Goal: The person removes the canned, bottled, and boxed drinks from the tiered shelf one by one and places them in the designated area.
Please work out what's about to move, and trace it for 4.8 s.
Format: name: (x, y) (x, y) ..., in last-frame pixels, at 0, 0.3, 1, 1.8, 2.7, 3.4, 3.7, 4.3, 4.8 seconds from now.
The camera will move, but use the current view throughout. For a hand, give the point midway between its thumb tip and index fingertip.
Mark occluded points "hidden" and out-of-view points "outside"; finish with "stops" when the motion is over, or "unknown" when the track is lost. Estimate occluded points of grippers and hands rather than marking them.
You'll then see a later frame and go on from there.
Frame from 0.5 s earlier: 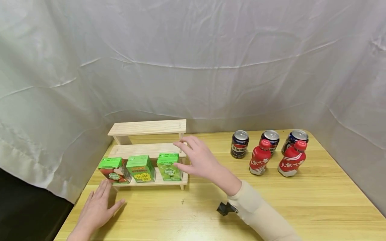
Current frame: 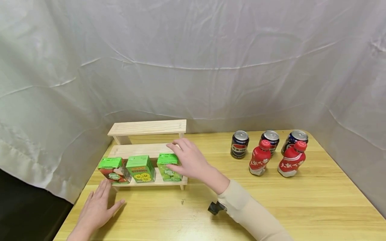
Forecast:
light green grape juice box: (169, 167) (169, 167) (169, 167) (170, 167) (201, 164) (239, 170) (255, 171) (287, 174) (306, 180)
right hand: (167, 155) (165, 156) (164, 160) (167, 159) (200, 158) (239, 164) (254, 166) (286, 168) (306, 175)

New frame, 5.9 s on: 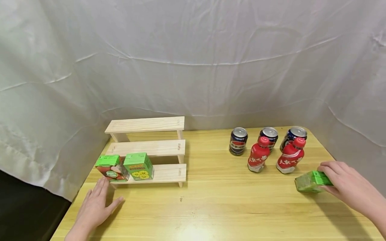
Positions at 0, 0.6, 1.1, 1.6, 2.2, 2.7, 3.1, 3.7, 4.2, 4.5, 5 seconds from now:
right hand: (320, 179) (315, 171) (315, 171) (313, 171) (315, 165) (295, 153) (266, 148) (224, 146) (194, 149) (177, 151) (152, 158)

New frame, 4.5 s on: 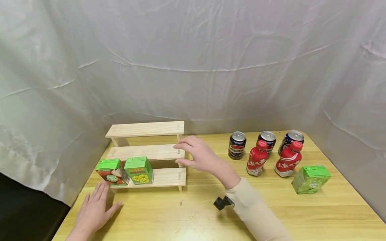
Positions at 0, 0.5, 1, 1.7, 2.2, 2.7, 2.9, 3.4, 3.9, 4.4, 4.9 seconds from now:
green drink box with yellow flowers: (139, 171) (139, 171) (138, 171) (138, 171) (135, 172) (134, 174) (137, 174) (152, 172) (172, 172) (194, 172) (214, 177)
right hand: (177, 155) (152, 161) (140, 164) (138, 165) (137, 167) (137, 170) (140, 170) (155, 168) (173, 169) (196, 170) (216, 174)

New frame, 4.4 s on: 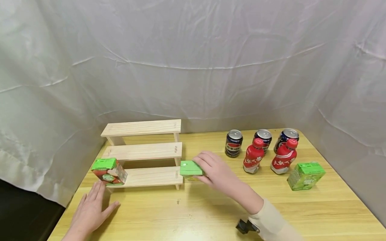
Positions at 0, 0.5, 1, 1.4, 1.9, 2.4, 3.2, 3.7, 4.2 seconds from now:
green drink box with yellow flowers: (191, 171) (211, 175) (232, 177) (249, 180) (266, 180) (274, 180) (277, 178) stops
right hand: (193, 168) (214, 172) (234, 175) (251, 177) (267, 176) (275, 174) (281, 172) (278, 172) (265, 168)

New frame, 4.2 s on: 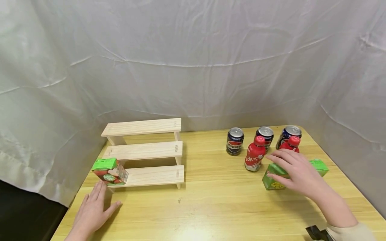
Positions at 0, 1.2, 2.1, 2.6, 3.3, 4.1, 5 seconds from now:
right hand: (266, 166) (189, 177) (140, 171) (119, 169) (110, 165) (108, 168) (117, 167)

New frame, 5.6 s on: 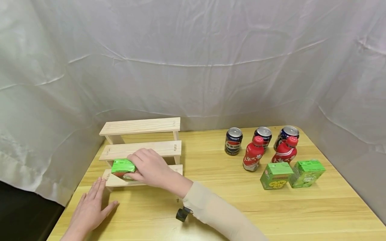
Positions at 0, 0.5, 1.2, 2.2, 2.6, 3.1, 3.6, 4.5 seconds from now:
red and green apple juice box: (124, 169) (142, 171) (175, 171) (221, 175) (233, 176) (239, 177) (244, 177) (244, 177)
right hand: (127, 167) (145, 169) (177, 169) (223, 173) (234, 175) (241, 175) (246, 172) (247, 170)

